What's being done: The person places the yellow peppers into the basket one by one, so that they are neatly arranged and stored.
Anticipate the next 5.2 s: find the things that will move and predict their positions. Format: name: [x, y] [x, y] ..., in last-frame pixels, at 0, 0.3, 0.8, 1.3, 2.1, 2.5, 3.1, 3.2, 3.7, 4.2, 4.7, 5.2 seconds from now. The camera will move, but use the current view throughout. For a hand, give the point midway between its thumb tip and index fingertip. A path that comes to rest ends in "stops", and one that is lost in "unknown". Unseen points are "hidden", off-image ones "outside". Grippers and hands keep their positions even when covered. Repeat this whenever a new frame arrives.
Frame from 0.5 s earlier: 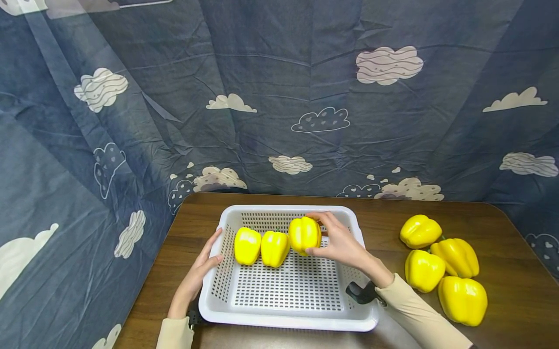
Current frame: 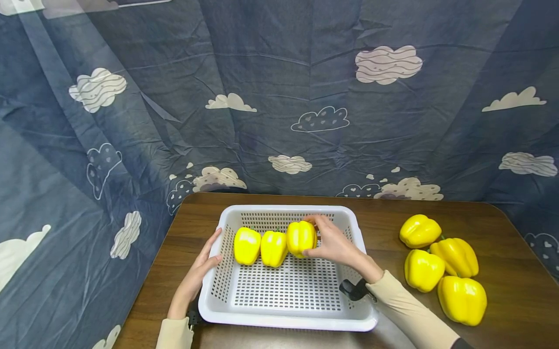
right hand: [311, 235] [312, 237] [312, 238] [313, 239] [314, 240] [314, 238] [330, 228] [336, 227] [377, 228] [401, 237] [409, 244] [417, 252]

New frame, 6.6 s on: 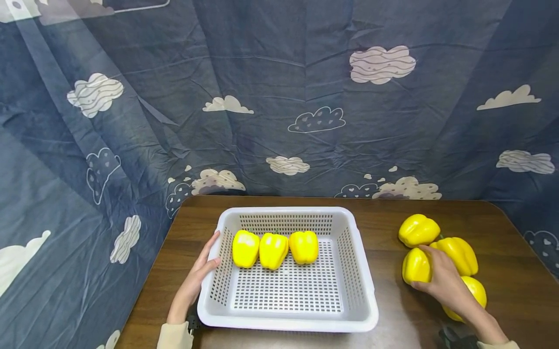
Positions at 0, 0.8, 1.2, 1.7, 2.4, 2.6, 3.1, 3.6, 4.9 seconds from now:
yellow bell pepper: [418, 268] [400, 249] [385, 241] [367, 238] [342, 235] [338, 236] [334, 240] [332, 242] [330, 244]
right hand: [422, 263] [405, 246] [392, 238] [373, 235] [348, 232] [344, 233] [339, 237] [338, 239] [334, 242]

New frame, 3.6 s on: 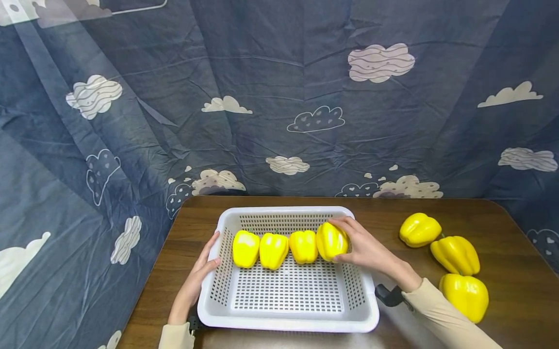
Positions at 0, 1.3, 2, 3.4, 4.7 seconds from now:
right hand: [338, 239] [334, 241] [331, 244] [342, 242] [399, 248]

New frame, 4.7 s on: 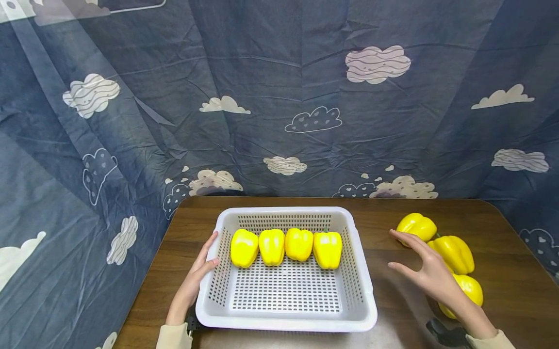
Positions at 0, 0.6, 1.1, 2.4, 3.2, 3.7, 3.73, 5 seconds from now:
yellow bell pepper: [462, 296] [462, 296] [462, 296] [432, 274] [409, 263] [392, 257] [390, 256] [307, 254]
right hand: [395, 247] [417, 259] [436, 269] [433, 273] [412, 261] [395, 256] [393, 255] [309, 254]

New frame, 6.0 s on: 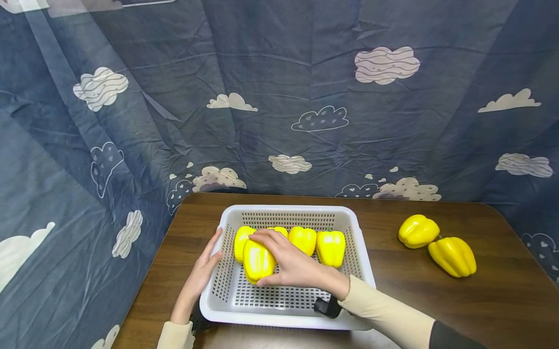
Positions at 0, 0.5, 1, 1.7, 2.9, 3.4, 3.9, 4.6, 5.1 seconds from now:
yellow bell pepper: [259, 261] [246, 269] [242, 276] [241, 289] stops
right hand: [261, 259] [249, 268] [245, 274] [243, 282] [288, 240] [326, 229] [354, 230] [385, 230] [407, 232]

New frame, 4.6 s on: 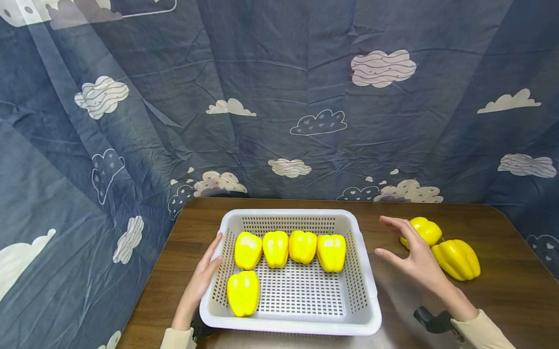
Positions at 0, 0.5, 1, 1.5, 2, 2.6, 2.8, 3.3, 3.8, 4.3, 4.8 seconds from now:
yellow bell pepper: [423, 233] [423, 233] [423, 233] [419, 234] [415, 234] [411, 236] [411, 236] [410, 237] [405, 234] [388, 233] [361, 239]
right hand: [384, 233] [408, 234] [421, 233] [424, 234] [420, 235] [417, 236] [415, 237] [418, 238] [413, 236] [397, 237] [372, 243]

